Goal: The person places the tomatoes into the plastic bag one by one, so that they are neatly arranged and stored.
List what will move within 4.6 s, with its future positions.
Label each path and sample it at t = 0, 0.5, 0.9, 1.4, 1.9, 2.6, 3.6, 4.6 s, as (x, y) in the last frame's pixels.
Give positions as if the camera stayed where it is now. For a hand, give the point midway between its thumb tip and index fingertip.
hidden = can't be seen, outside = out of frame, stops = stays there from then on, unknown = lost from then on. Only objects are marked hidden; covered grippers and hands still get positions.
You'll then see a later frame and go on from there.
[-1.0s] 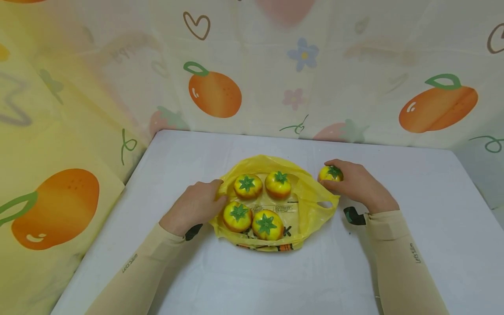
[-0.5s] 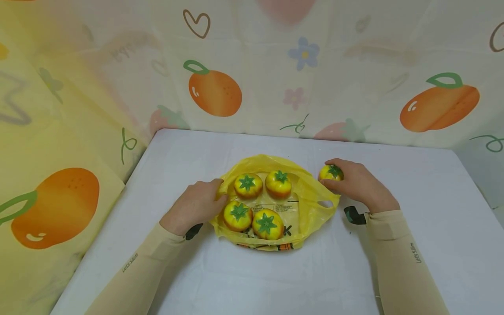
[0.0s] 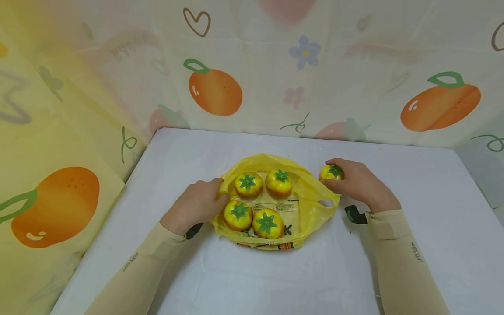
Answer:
yellow tomato with green top: (332, 175) (333, 174) (336, 173) (339, 170) (336, 167) (318, 177) (300, 186) (287, 197)
right hand: (319, 173) (319, 172) (321, 171) (324, 168) (320, 166) (303, 175) (286, 186) (273, 196)

